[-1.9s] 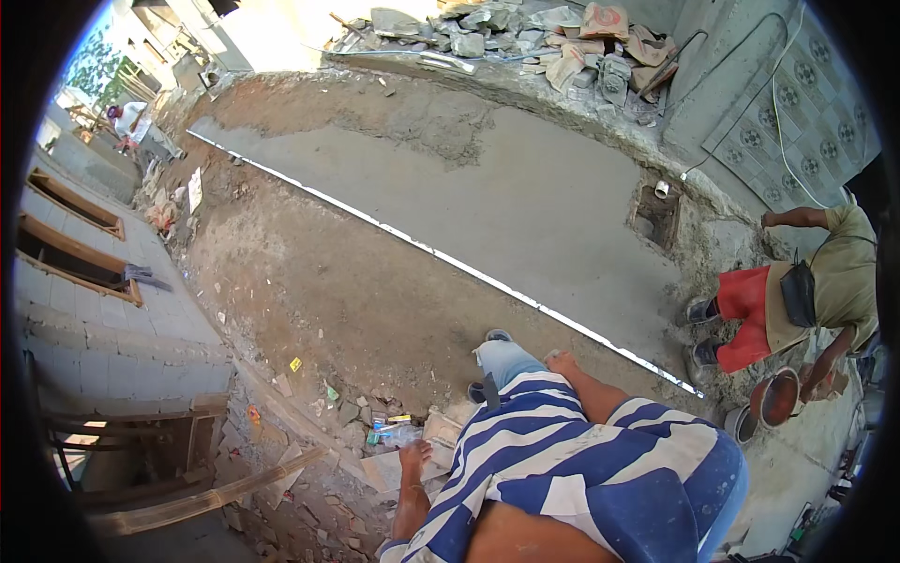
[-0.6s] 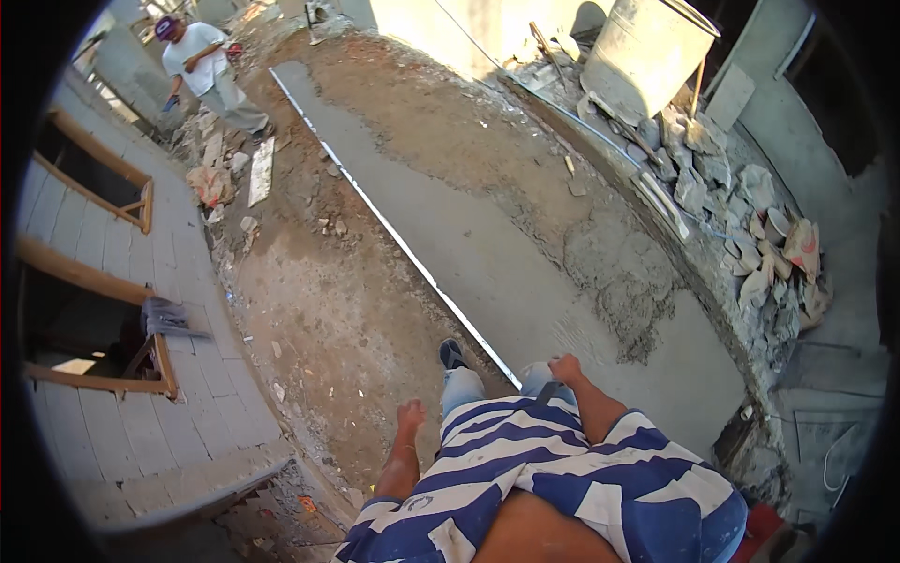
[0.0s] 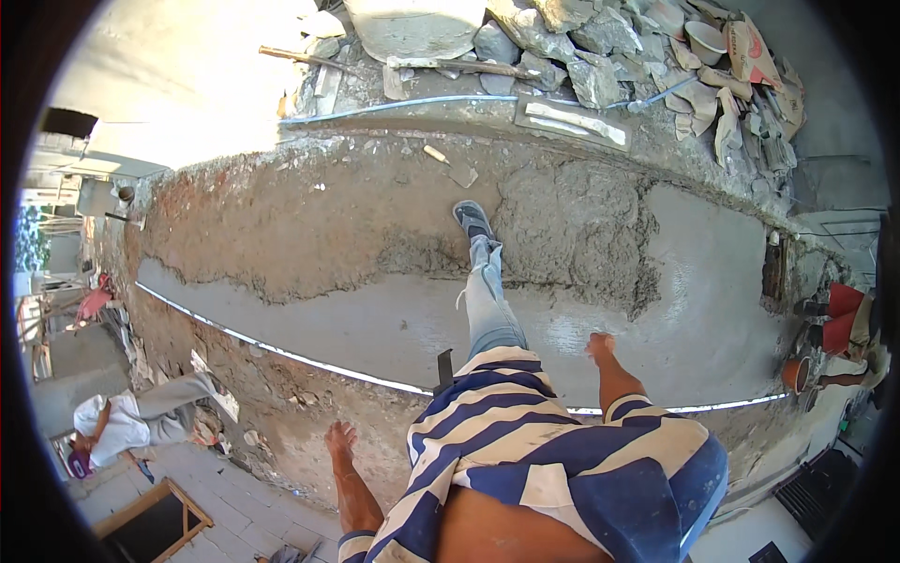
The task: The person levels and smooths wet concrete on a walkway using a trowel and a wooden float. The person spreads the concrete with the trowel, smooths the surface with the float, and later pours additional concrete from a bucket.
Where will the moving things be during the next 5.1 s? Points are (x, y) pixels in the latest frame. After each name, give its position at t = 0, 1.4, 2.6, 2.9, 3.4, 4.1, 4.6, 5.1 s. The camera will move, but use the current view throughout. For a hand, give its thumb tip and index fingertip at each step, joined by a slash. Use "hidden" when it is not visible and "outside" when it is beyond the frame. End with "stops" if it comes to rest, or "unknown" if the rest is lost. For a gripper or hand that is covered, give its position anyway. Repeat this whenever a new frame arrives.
steel trowel with wooden handle: (453, 167) (453, 167) (504, 228) (466, 283) (485, 262) (519, 259) (640, 211) (494, 272)
left hand: (342, 418)/(344, 416) (500, 117)/(509, 101) (498, 117)/(504, 98) (500, 113)/(508, 94) (500, 107)/(507, 87) (599, 124)/(608, 114) (602, 128)/(610, 118) (605, 120)/(600, 111)
right hand: (591, 319)/(591, 321) (433, 179)/(428, 176) (493, 223)/(490, 231) (457, 273)/(450, 278) (484, 251)/(479, 257) (522, 245)/(517, 251) (627, 204)/(628, 212) (492, 263)/(483, 268)

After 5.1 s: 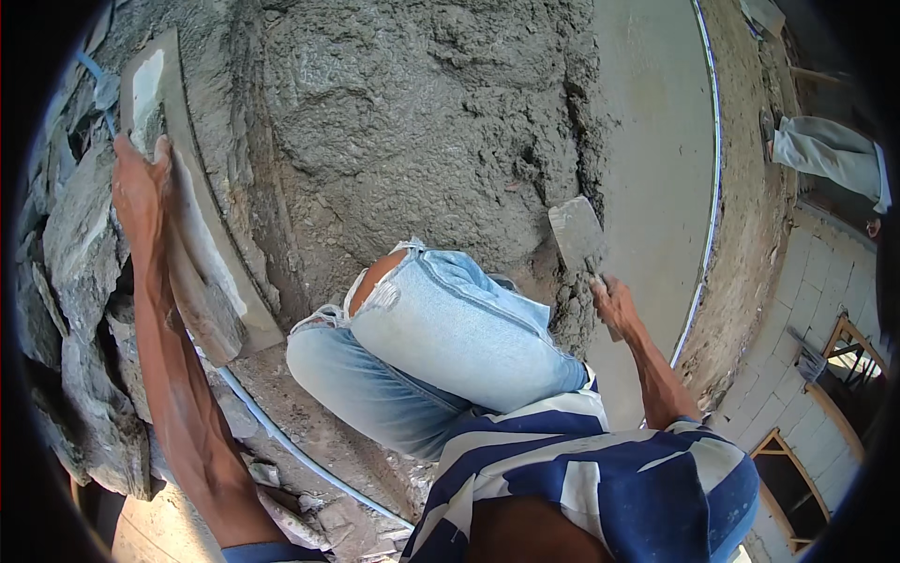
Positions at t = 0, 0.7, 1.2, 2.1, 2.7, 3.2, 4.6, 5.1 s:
steel trowel with wooden handle: (584, 251) (537, 94) (580, 44) (512, 126) outside (513, 227) (443, 260) (381, 135)
left hand: (154, 129)/(142, 154) (164, 142)/(136, 139) (170, 134)/(138, 131) (162, 136)/(132, 136) (167, 129)/(139, 126) (169, 122)/(139, 126) (164, 126)/(123, 122) (173, 130)/(140, 123)
right hand: (587, 273)/(593, 284) (541, 92)/(540, 110) (587, 78)/(589, 88) (518, 117)/(516, 132) (592, 14)/(589, 29) (524, 248)/(532, 253) (497, 261)/(502, 257) (407, 117)/(426, 128)

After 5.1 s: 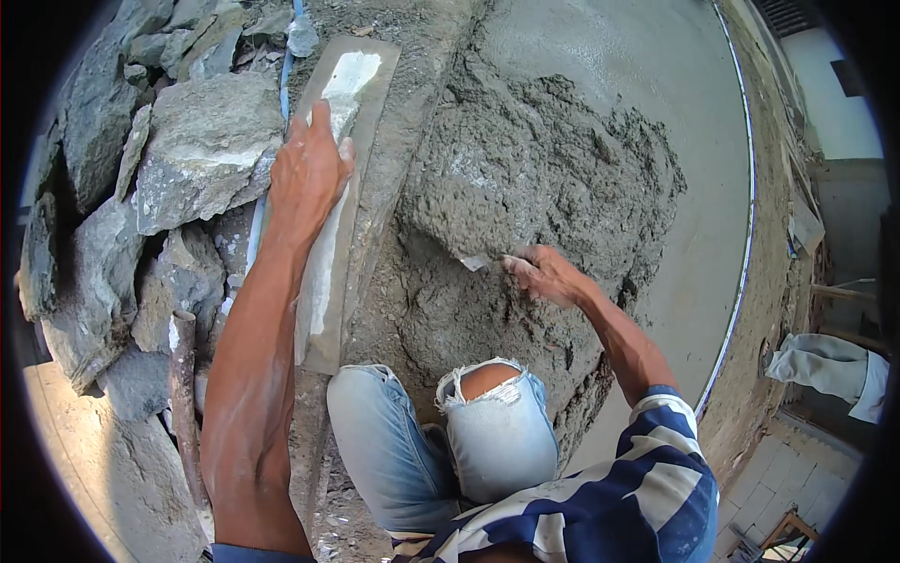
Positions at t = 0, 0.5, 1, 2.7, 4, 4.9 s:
steel trowel with wooden handle: (480, 259) (513, 134) (591, 132) (578, 133) (587, 189) (619, 147)
left hand: (346, 143)/(322, 109) (345, 141)/(321, 108) (340, 147)/(316, 116) (341, 144)/(320, 107) (340, 141)/(318, 108) (324, 143)/(302, 109)
right hand: (512, 259)/(519, 274) (503, 164)/(502, 177) (577, 147)/(579, 161) (587, 150)/(587, 161) (585, 219)/(591, 230) (627, 169)/(631, 177)

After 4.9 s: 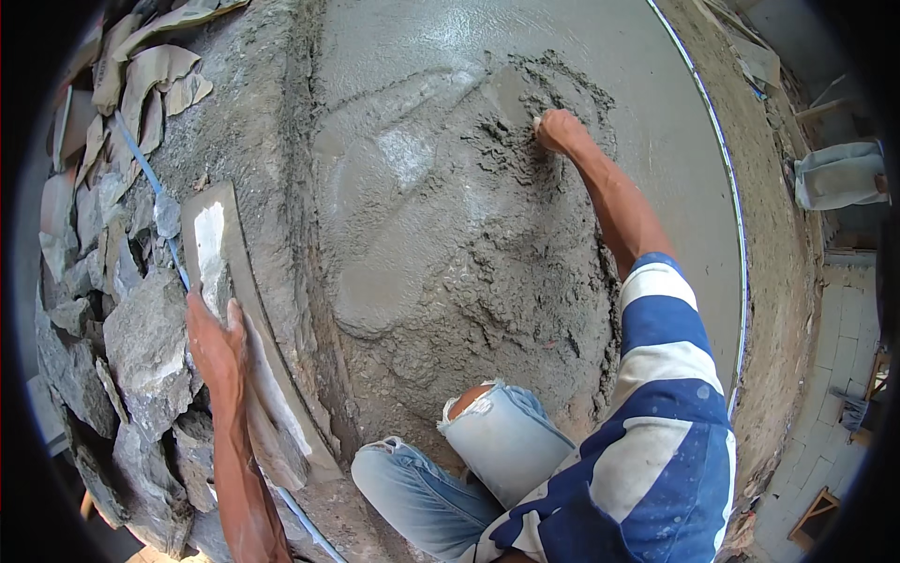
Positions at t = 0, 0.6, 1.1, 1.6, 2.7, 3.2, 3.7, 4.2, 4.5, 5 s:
steel trowel with wooden handle: (517, 104) (615, 136) (595, 111) (530, 86) (594, 162) (594, 160) (526, 140) (577, 110) (423, 175) (388, 120)
right hand: (539, 123)/(550, 126) (630, 142)/(624, 154) (602, 131)/(606, 135) (540, 94)/(542, 107) (599, 182)/(607, 192) (596, 192)/(606, 202) (536, 159)/(544, 182) (581, 117)/(581, 139) (444, 190)/(470, 205) (409, 146)/(415, 149)

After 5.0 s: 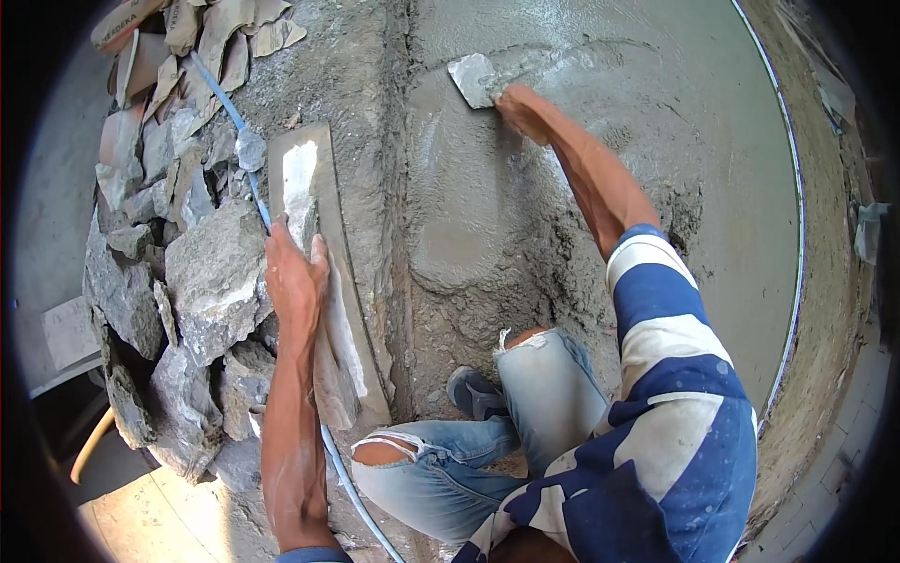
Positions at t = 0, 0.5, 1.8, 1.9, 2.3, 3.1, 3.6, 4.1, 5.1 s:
steel trowel with wooden handle: (481, 86) (461, 73) (523, 66) (524, 52) (463, 79) (629, 57) (681, 102) (771, 222) (694, 224)
right hand: (501, 114)/(506, 119) (477, 75)/(501, 85) (536, 75)/(544, 80) (536, 68)/(544, 74) (469, 91)/(477, 104) (633, 81)/(630, 78) (683, 114)/(686, 131) (768, 246)/(765, 265) (687, 238)/(677, 250)

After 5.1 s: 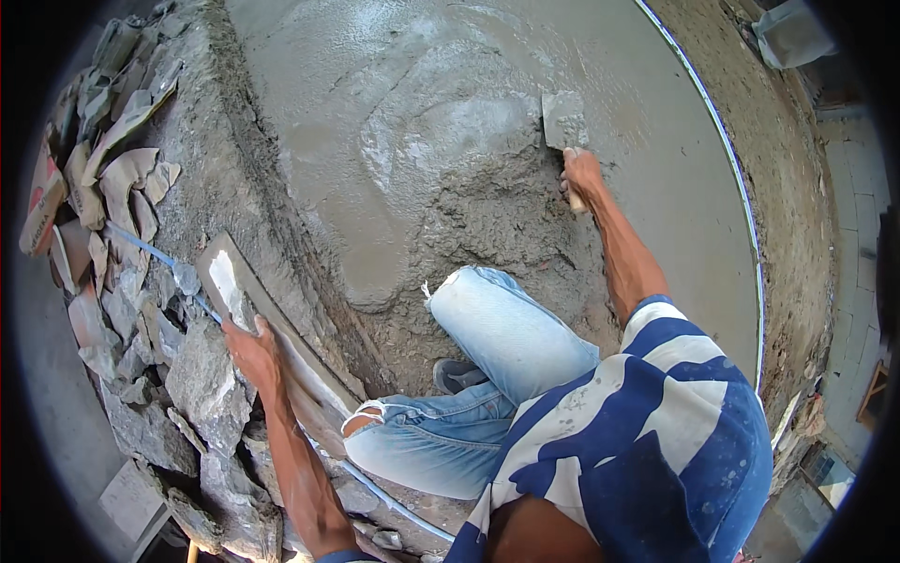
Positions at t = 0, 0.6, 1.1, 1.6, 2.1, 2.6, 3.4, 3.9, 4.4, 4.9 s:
steel trowel with wooden handle: (567, 132) (478, 200) (505, 114) (433, 115) (575, 125) (526, 82) (395, 131) (325, 168) (371, 263) (414, 276)
right hand: (567, 148)/(565, 163) (506, 204)/(520, 206) (517, 124)/(525, 142) (446, 121)/(464, 124) (577, 139)/(586, 156) (529, 104)/(540, 112) (415, 133)/(436, 143) (359, 178)/(363, 170) (397, 260)/(406, 256) (442, 281)/(455, 273)

